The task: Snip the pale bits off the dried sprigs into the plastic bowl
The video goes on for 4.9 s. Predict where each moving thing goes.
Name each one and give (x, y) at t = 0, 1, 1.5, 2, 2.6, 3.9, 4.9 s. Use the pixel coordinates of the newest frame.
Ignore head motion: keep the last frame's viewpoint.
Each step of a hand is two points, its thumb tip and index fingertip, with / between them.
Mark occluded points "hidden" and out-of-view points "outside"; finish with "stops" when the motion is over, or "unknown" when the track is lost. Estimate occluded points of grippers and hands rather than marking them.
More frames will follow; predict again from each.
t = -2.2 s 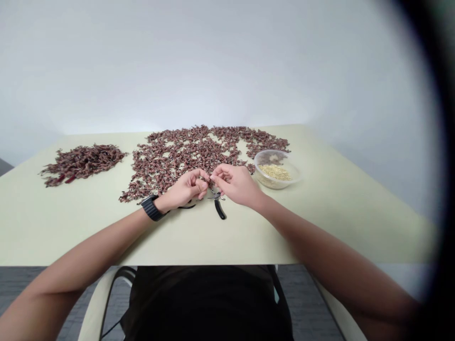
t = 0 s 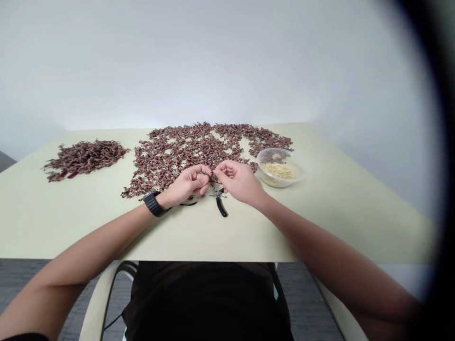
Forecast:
left hand: (211, 177)/(211, 176) (213, 180)/(212, 178) (213, 181)/(210, 177) (213, 180)/(211, 177) (213, 179)/(212, 178) (212, 182)/(209, 176) (213, 186)/(213, 177)

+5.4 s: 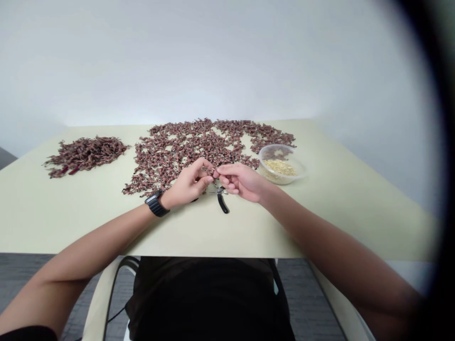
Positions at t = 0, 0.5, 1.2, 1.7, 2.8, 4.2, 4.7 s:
small dried reddish-brown sprig: (215, 175) (214, 174) (214, 175) (214, 175) (213, 173) (205, 169) (210, 169)
left hand: (214, 180)/(214, 170) (213, 174)/(211, 171) (215, 179)/(213, 172) (215, 179)/(212, 173) (215, 174)/(211, 171) (209, 166)/(206, 167) (209, 166)/(207, 167)

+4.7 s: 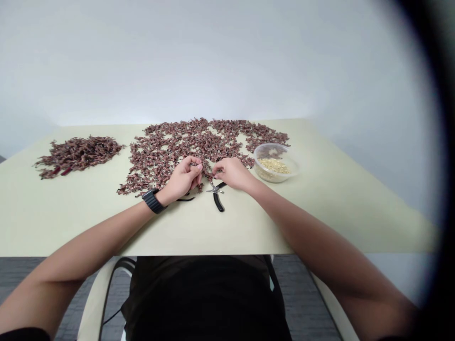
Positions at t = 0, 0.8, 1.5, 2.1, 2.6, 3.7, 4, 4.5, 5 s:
left hand: (205, 165)/(203, 166) (206, 165)/(204, 167) (207, 164)/(203, 166) (202, 161)/(198, 165) (201, 161)/(198, 165) (209, 167)/(205, 166) (211, 169)/(209, 167) stops
right hand: (216, 176)/(214, 175) (218, 174)/(217, 174) (220, 173)/(218, 172) (206, 167)/(208, 170) (208, 168)/(209, 172) (215, 163)/(214, 167) (213, 163)/(212, 165) (214, 164)/(211, 165) (215, 168)/(211, 171)

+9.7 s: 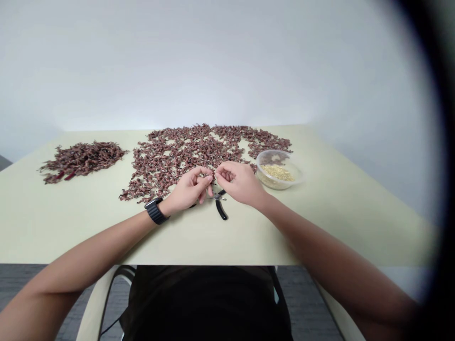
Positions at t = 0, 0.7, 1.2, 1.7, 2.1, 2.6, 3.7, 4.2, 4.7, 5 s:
left hand: (213, 178)/(214, 177) (215, 182)/(214, 179) (212, 185)/(214, 177) (214, 181)/(213, 177) (216, 182)/(214, 179) (215, 182)/(213, 180) (214, 190)/(212, 182) (213, 182)/(212, 180) stops

